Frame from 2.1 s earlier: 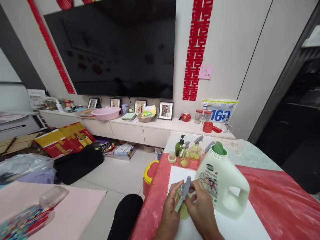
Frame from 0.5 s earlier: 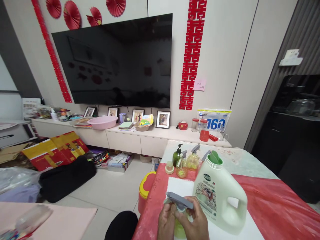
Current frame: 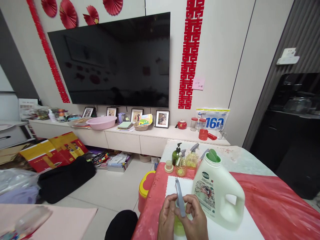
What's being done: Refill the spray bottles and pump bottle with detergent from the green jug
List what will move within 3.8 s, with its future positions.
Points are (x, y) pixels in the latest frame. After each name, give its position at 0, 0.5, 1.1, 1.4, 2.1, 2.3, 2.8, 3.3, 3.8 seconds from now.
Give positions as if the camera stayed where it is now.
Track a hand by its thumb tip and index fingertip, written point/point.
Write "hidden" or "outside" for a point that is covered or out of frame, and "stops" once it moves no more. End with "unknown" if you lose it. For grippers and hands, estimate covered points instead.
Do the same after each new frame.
grey trigger spray head: (180, 199) (181, 198) (179, 198) (183, 198) (184, 199) (183, 200) (186, 199) (187, 202) (185, 207)
left hand: (174, 200)/(178, 199) (175, 201)/(176, 197) (175, 201)/(172, 193) (174, 199)/(173, 192) (175, 196)/(175, 191) (174, 195)/(173, 190) (175, 194)/(175, 189) (175, 192)/(175, 190) (174, 192)/(176, 192)
right hand: (177, 205)/(181, 202) (178, 207)/(181, 205) (177, 208)/(175, 200) (177, 207)/(178, 198) (184, 209)/(182, 195) (181, 208)/(181, 197) (185, 207)/(180, 197) (185, 210)/(180, 202) (182, 211)/(176, 202)

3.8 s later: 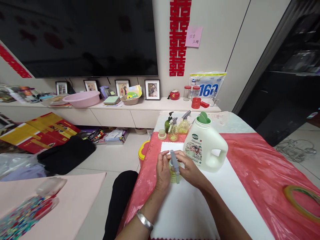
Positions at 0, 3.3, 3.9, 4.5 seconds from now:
yellow translucent spray bottle: (174, 175) (238, 138) stops
grey trigger spray head: (175, 163) (248, 124) stops
yellow translucent spray bottle: (173, 135) (173, 152) (180, 180) (175, 179)
grey trigger spray head: (174, 121) (170, 136) (183, 168) (180, 172)
left hand: (166, 153)/(167, 153) (165, 139)/(164, 142) (178, 185)/(170, 160) (182, 186)/(180, 167)
right hand: (172, 166)/(167, 161) (219, 198)/(216, 190) (181, 171)/(181, 167) (180, 173)/(177, 164)

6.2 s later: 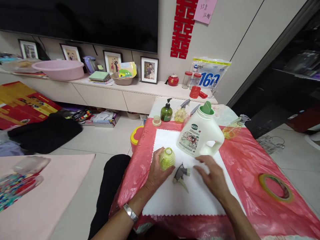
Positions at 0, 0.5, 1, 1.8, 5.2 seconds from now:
pale green detergent jug: (200, 133) (200, 133) (221, 147) (230, 159) hidden
right hand: (200, 165)/(198, 159) (209, 142)/(211, 141) (243, 145)/(240, 140) (252, 155)/(247, 146) unknown

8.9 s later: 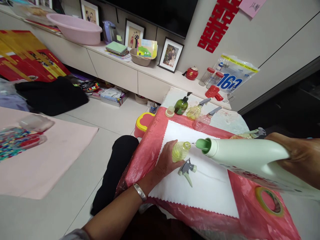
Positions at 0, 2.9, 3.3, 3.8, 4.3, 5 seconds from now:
pale green detergent jug: hidden (251, 163) (250, 162) (247, 163) (237, 161) (224, 138)

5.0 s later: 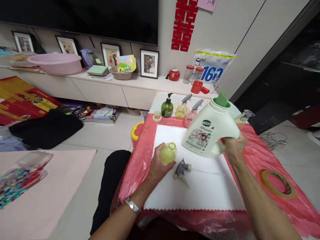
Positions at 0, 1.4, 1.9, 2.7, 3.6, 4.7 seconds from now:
grey trigger spray head: (182, 170) (266, 145) (211, 131) (175, 145) (169, 147) (167, 147)
left hand: (173, 161)/(163, 144) (173, 162)/(163, 145) (174, 163)/(164, 145) (174, 161)/(164, 145) (168, 150)/(168, 142) (167, 148)/(166, 143)
right hand: (223, 136)/(226, 135) (233, 142)/(235, 131) (195, 133)/(196, 124) (170, 149)/(167, 142) (174, 148)/(169, 140) (171, 149)/(168, 148)

